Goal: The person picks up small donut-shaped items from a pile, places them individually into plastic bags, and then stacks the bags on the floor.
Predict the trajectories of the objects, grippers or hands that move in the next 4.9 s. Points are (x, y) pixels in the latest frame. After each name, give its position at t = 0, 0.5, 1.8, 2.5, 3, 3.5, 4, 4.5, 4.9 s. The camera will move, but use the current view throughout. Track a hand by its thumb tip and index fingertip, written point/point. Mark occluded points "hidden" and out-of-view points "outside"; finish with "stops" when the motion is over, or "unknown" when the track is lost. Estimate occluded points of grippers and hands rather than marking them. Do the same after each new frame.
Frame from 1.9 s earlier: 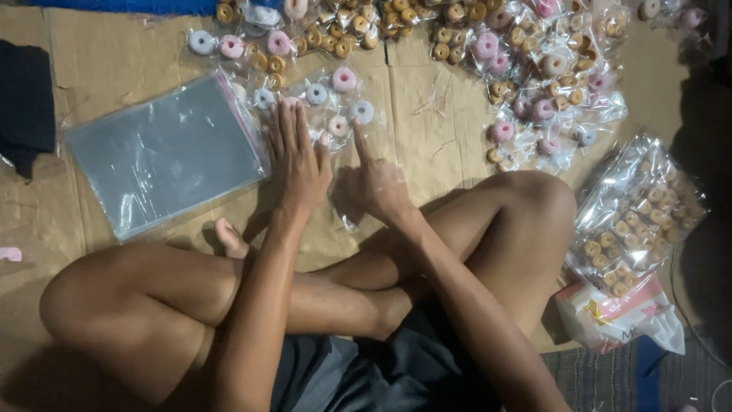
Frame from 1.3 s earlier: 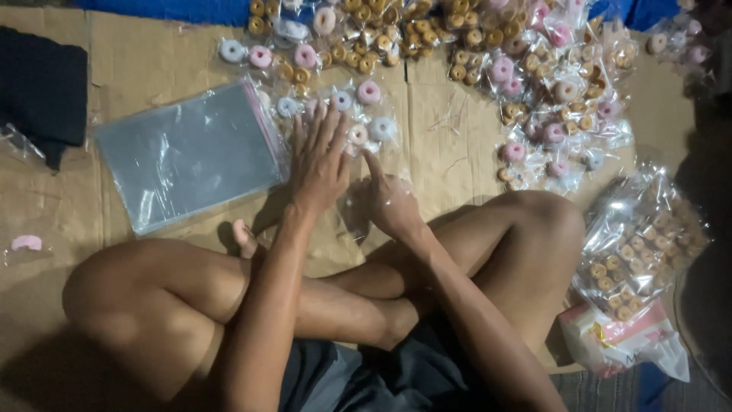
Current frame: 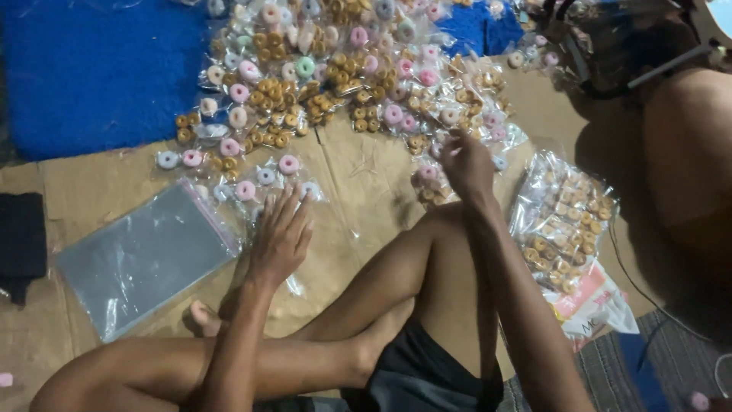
left hand: (311, 224)/(310, 197) (317, 256)/(301, 244) (295, 241)/(294, 243) (283, 238)/(276, 210) (284, 236)/(277, 211) (285, 235)/(277, 210) (285, 235)/(276, 210) (287, 237)/(278, 211) (323, 274)/(301, 247)
right hand: (441, 146)/(444, 141) (438, 151)/(456, 146) (312, 257)/(310, 231) (319, 257)/(313, 219) (320, 264)/(317, 222) (305, 264)/(306, 226) (299, 259)/(309, 219) (314, 291)/(315, 237) (414, 195)/(413, 166)

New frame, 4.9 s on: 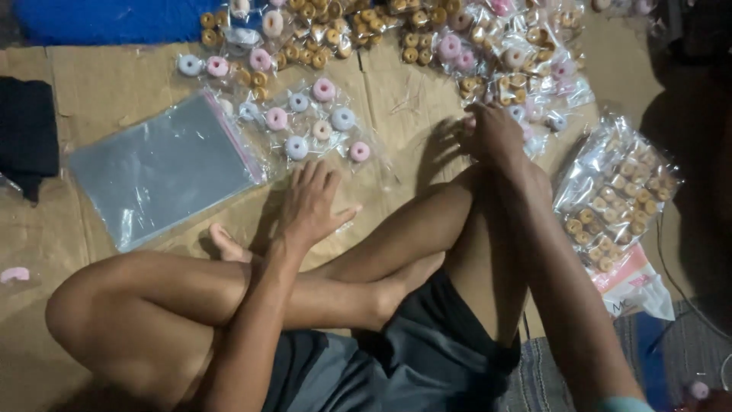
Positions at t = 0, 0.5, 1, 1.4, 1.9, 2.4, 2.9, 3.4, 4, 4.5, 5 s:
wrapped pink donut: (471, 125) (424, 154) (353, 193) (344, 171) (336, 156) stops
wrapped pink donut: (450, 46) (450, 46) (450, 46) (450, 46) (450, 46) (450, 46) (450, 46) (450, 46) (448, 41) (375, 197) (351, 163)
left hand: (355, 214)/(336, 181) (339, 209)/(343, 186) (341, 184)/(337, 187) (343, 183)/(338, 183) (334, 172)/(328, 166) (319, 169)/(313, 137) (320, 166)/(312, 136) (320, 168)/(312, 136) (348, 207)/(343, 186) (346, 189)/(342, 195) (315, 163)/(317, 166)
right hand: (459, 146)/(465, 113) (422, 157)/(423, 142) (368, 196)/(363, 192) (361, 200)/(351, 189) (357, 194)/(350, 170) (356, 212)/(333, 163) (345, 196)/(341, 149) (423, 154)/(428, 135) (450, 45)/(451, 39) (373, 205)/(377, 196) (351, 174)/(350, 169)

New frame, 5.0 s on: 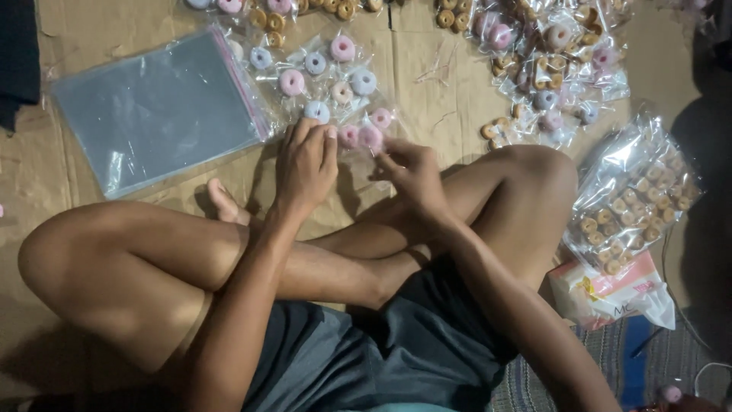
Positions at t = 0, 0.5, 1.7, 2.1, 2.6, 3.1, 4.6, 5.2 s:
wrapped pink donut: (349, 135) (349, 135) (349, 135) (349, 135) (349, 135) (357, 122) (351, 134) (352, 129)
wrapped pink donut: (371, 137) (343, 139) (336, 145) (335, 145) (337, 142) hidden (327, 138) (325, 127)
left hand: (330, 133)/(330, 136) (342, 148)/(330, 140) (336, 156)/(331, 117) (333, 155)/(326, 117) (341, 159)/(339, 120) (338, 161)/(357, 121) (328, 156)/(317, 154) (319, 155)/(313, 149)
right hand: (368, 150)/(366, 143) (355, 152)/(354, 164) (372, 138)/(378, 136) (362, 155)/(360, 159) (368, 134)/(374, 136) (370, 132)/(365, 138) (393, 141)/(398, 143) (393, 132)/(404, 130)

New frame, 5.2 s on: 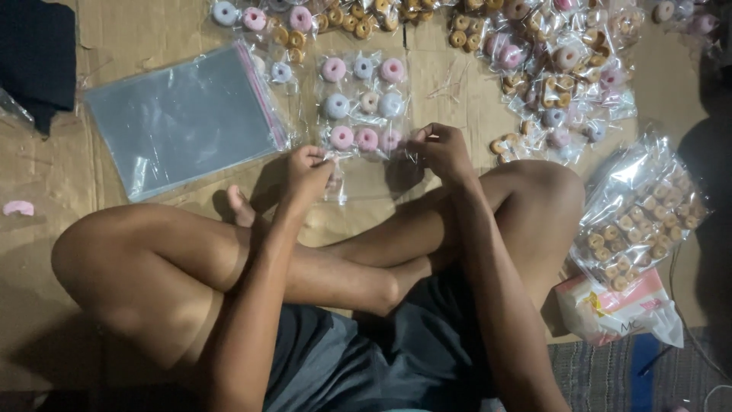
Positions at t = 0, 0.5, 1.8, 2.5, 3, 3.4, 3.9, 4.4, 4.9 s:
clear plastic bag of pastel donuts: (365, 122) (366, 115) (354, 114) (353, 110) (360, 110) (362, 112) (370, 96) (369, 100) (375, 96)
wrapped pink donut: (391, 140) (392, 133) (376, 138) (372, 135) (386, 128) (400, 116) stops
wrapped pink donut: (366, 140) (366, 131) (354, 131) (352, 128) (364, 126) (378, 119) stops
wrapped pink donut: (341, 137) (340, 130) (328, 122) (327, 119) (339, 126) (353, 121) stops
wrapped pink donut: (511, 55) (511, 55) (511, 55) (511, 55) (511, 55) (511, 55) (509, 54) (405, 169) (405, 145)
left hand: (332, 164)/(326, 157) (320, 158)/(312, 144) (310, 144)/(312, 139) (310, 144)/(311, 139) (330, 179)/(329, 168) (384, 192)/(394, 136) (406, 167)/(409, 120) (369, 165)/(361, 163) (379, 153)/(374, 155)
right hand: (405, 143)/(415, 141) (412, 151)/(420, 141) (398, 179)/(392, 154) (389, 165)/(386, 154) (430, 152)/(423, 151) (511, 60)/(511, 42) (507, 58)/(517, 52) (410, 164)/(414, 159) (408, 156)/(425, 142)

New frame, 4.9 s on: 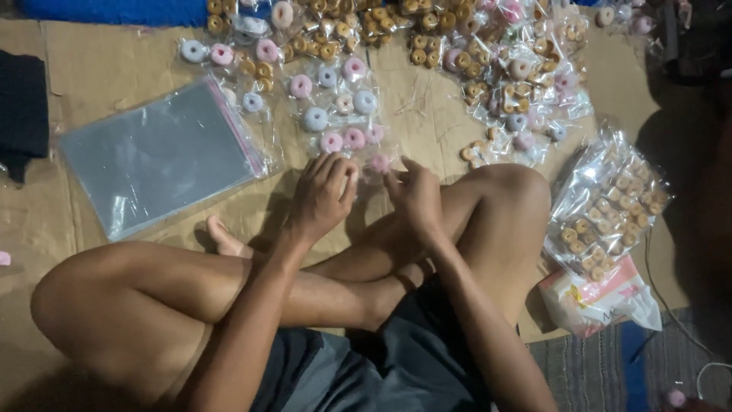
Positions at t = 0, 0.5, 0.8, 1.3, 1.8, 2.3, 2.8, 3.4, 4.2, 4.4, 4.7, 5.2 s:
clear plastic bag of pastel donuts: (345, 121) (342, 120) (341, 122) (347, 121) (352, 122) (352, 120) (349, 125) (347, 132) stops
wrapped pink donut: (381, 164) (380, 147) (380, 147) (385, 149) (391, 158) (386, 165) stops
wrapped cream donut: (522, 69) (522, 69) (522, 69) (522, 69) (522, 69) hidden hidden hidden (363, 191) (361, 183) stops
left hand: (355, 174)/(351, 177) (359, 182)/(355, 179) (366, 168)/(363, 164) (376, 144)/(383, 116) (392, 154)/(396, 122) (370, 137)/(367, 106) (356, 196)/(348, 180) (345, 206)/(347, 189) (349, 190)/(345, 195) (350, 190)/(344, 195) (353, 186)/(348, 174) (342, 182)/(347, 153)
right hand: (384, 175)/(399, 159) (367, 205)/(373, 170) (370, 206)/(383, 171) (371, 203)/(373, 165) (365, 218)/(384, 173) (518, 62)/(538, 49) (503, 67)/(525, 48) (375, 221)/(373, 208) (372, 210)/(370, 198) (367, 216)/(365, 198) (368, 218)/(360, 198) (368, 225)/(370, 205)

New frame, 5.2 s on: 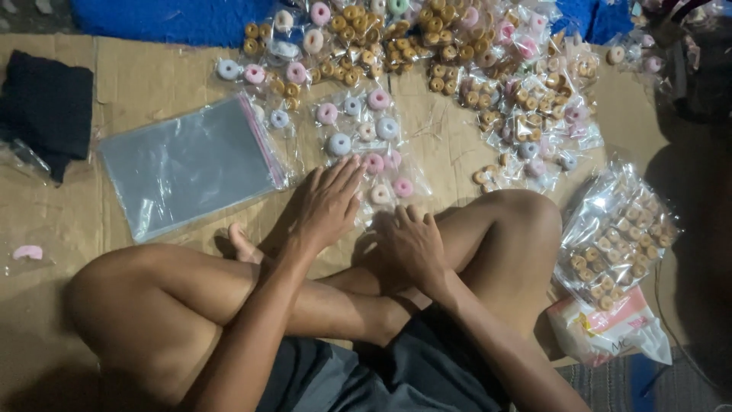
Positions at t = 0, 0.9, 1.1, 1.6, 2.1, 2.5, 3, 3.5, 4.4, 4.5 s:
left hand: (360, 194)/(367, 167) (360, 194)/(364, 170) (360, 192)/(364, 169) (360, 189)/(364, 169) (361, 200)/(377, 174) (367, 201)/(383, 178) (370, 210)/(378, 178) (364, 205)/(376, 178) (375, 210)/(382, 176) (376, 209)/(383, 175)
right hand: (382, 237)/(384, 218) (367, 232)/(372, 194) (375, 237)/(374, 203) (370, 233)/(366, 194) (377, 233)/(373, 195) (375, 236)/(390, 194) (371, 235)/(395, 188) (361, 240)/(371, 195) (499, 55)/(492, 61) (505, 47)/(507, 42)

